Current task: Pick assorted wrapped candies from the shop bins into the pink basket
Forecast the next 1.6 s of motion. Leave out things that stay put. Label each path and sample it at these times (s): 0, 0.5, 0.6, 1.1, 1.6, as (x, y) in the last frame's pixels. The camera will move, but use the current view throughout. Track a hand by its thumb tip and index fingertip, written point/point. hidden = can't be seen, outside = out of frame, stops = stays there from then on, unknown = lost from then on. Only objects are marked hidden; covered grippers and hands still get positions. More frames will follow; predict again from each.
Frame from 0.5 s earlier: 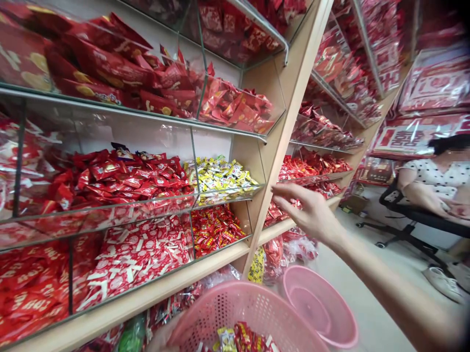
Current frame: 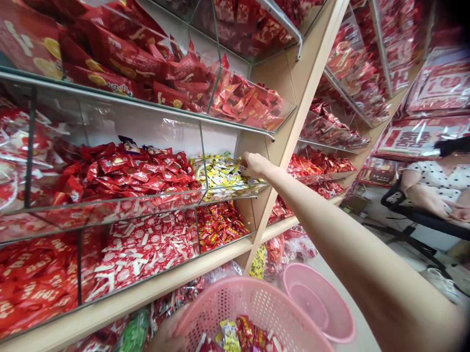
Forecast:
small yellow and white wrapped candy: hidden hidden (270, 174) (238, 310) (232, 325)
left hand: (188, 340)/(202, 307) (198, 335)/(206, 300) (197, 333)/(204, 301) (194, 340)/(204, 303) (193, 345)/(204, 304)

